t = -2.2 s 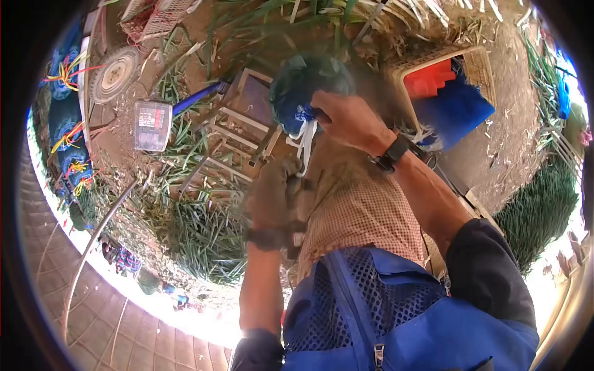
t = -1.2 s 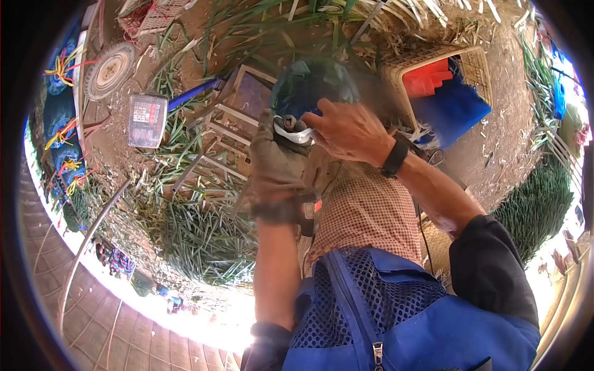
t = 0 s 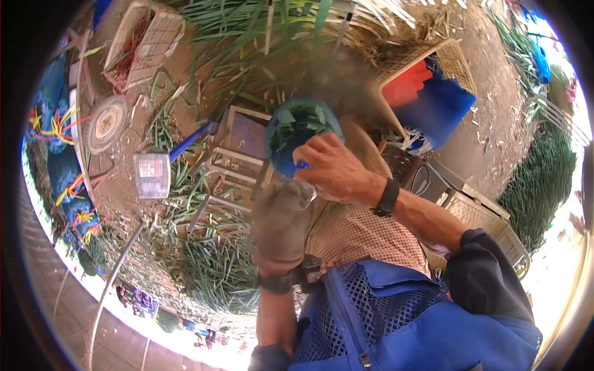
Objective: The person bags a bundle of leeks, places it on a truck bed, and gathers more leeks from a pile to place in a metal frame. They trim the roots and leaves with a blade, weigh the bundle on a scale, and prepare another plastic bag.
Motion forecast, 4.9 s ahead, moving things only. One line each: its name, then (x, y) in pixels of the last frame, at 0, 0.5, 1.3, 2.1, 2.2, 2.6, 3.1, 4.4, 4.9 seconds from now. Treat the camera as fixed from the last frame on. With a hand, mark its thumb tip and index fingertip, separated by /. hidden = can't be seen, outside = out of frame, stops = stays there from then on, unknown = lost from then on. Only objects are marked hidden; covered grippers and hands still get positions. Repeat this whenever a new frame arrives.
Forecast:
bagged leek bundle with red end: (302, 132) (328, 111) (212, 243) (396, 263) (403, 275) (416, 305) (410, 331) (401, 342) (399, 339)
left hand: (293, 194)/(299, 190) (324, 151)/(315, 140) (142, 295)/(136, 281) (429, 238)/(430, 229) (444, 253)/(445, 245) (458, 294)/(457, 289) (449, 327)/(448, 323) (427, 334)/(424, 322) (434, 314)/(429, 310)
right hand: (314, 184)/(301, 177) (326, 173)/(328, 168) (365, 96)/(339, 97) (436, 260)/(420, 255) (427, 276)/(413, 270) (419, 303)/(408, 293) (383, 329)/(376, 322) (417, 327)/(417, 322) (380, 349)/(380, 341)

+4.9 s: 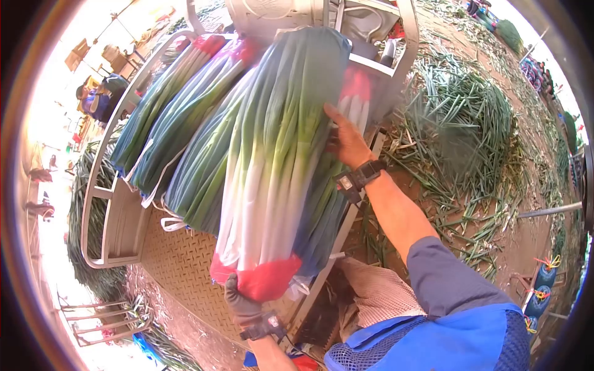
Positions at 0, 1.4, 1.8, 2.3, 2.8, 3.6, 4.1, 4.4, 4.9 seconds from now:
bagged leek bundle with red end: (277, 162) (300, 150) (301, 148) (301, 158) (297, 166) (283, 158) stops
left hand: (228, 279)/(238, 267) (246, 239)/(235, 229) (255, 233)/(239, 228) (246, 231)/(240, 224) (227, 244)/(236, 233) (401, 362)/(404, 359) (373, 366)/(373, 361) (395, 355)/(396, 351) (399, 347)/(399, 344)
right hand: (328, 108)/(321, 113) (361, 72)/(371, 72) (314, 61)/(318, 50) (319, 64)/(322, 53) (319, 110)/(314, 89) (355, 206)/(354, 195) (384, 268)/(384, 263) (364, 267)/(368, 266) (344, 296)/(345, 290)

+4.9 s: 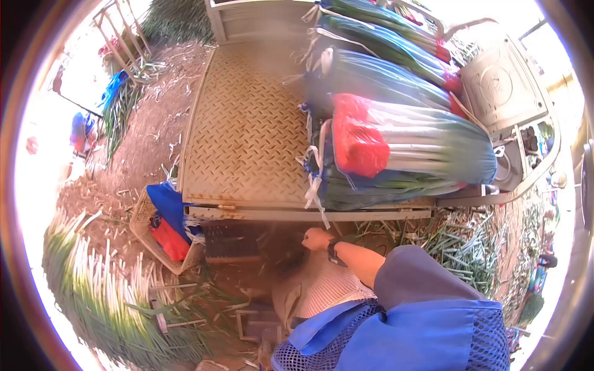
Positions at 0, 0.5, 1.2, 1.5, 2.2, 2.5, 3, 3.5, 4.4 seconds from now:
metal end plate with two rails: (158, 311) (158, 311) (158, 311) (158, 311) (166, 322) (182, 340) (194, 353) (198, 350) (220, 345)
left hand: (267, 326)/(269, 325) (267, 353)/(270, 349) (282, 367)/(285, 363) (267, 357)/(273, 353) (254, 354)/(258, 349) (251, 355)/(257, 350) stops
right hand: (305, 243)/(307, 242) (287, 266)/(291, 264) (184, 308)/(186, 302) (157, 304)/(155, 300) (158, 312)/(156, 310) (175, 331)/(172, 328) (186, 344)/(182, 342) (190, 342)/(186, 340) (215, 340)/(210, 334)

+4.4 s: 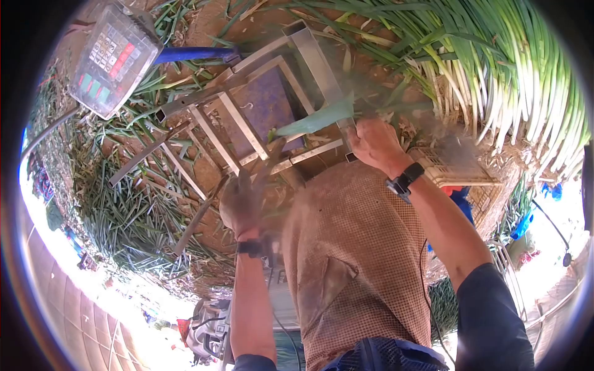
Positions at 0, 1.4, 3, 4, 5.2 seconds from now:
metal end plate with two rails: (325, 83) (338, 98) stops
bunch of leeks: hidden hidden (439, 138) (447, 141) (438, 173)
left hand: (251, 168)/(250, 184) (244, 181)/(245, 179) (450, 134)/(448, 134) (458, 152)/(453, 144) (444, 171)/(443, 168)
right hand: (347, 130)/(365, 136) (426, 201)/(437, 201) (483, 140)/(481, 133) (527, 142)/(532, 135) (433, 221)/(432, 213)

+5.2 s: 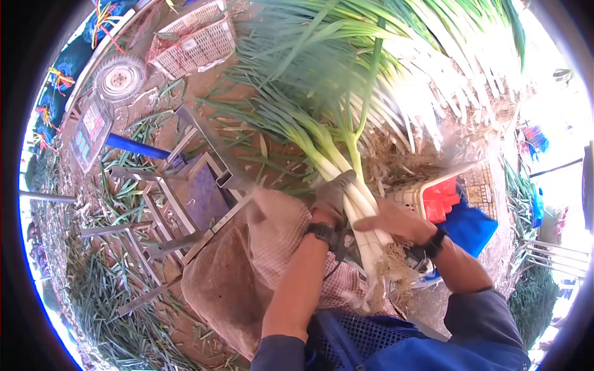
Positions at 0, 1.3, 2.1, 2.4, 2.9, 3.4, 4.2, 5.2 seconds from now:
bunch of leeks: (336, 172) (361, 240) hidden (74, 269) (139, 225) (157, 222) (165, 218) (187, 196)
left hand: (350, 171)/(353, 173) (273, 195)/(305, 159) unknown
right hand: (357, 224)/(362, 222) (419, 364)/(445, 312) (195, 322)/(84, 239) (131, 207)/(118, 196) (171, 173)/(163, 161) (215, 190)/(214, 189) (217, 181)/(219, 180) (237, 161)/(238, 151)

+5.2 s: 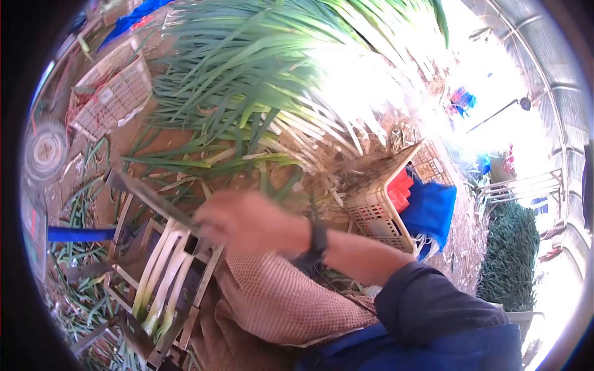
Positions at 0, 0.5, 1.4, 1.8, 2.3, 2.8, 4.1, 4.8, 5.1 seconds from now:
bunch of leeks: hidden (334, 45) (289, 173) (281, 163) (285, 156) (288, 174) (263, 201) (264, 187) (279, 187)
single leek: hidden hidden hidden hidden (312, 46) (304, 83) (259, 138) stops
left hand: (129, 317)/(124, 314) (138, 289)/(129, 285) (294, 160)/(293, 166) (287, 155)/(285, 157) (290, 148)/(288, 150) (298, 169)/(294, 168) (271, 193)/(271, 195) (274, 182)/(276, 186) (281, 185)/(281, 186)
right hand: (210, 234)/(205, 222) (376, 62)/(379, 51) (340, 135)/(334, 129) (373, 102)/(370, 95) (375, 78)/(372, 70) (339, 201)/(345, 190) (365, 208)/(364, 202) (304, 164)/(304, 164) (337, 210)/(328, 210)

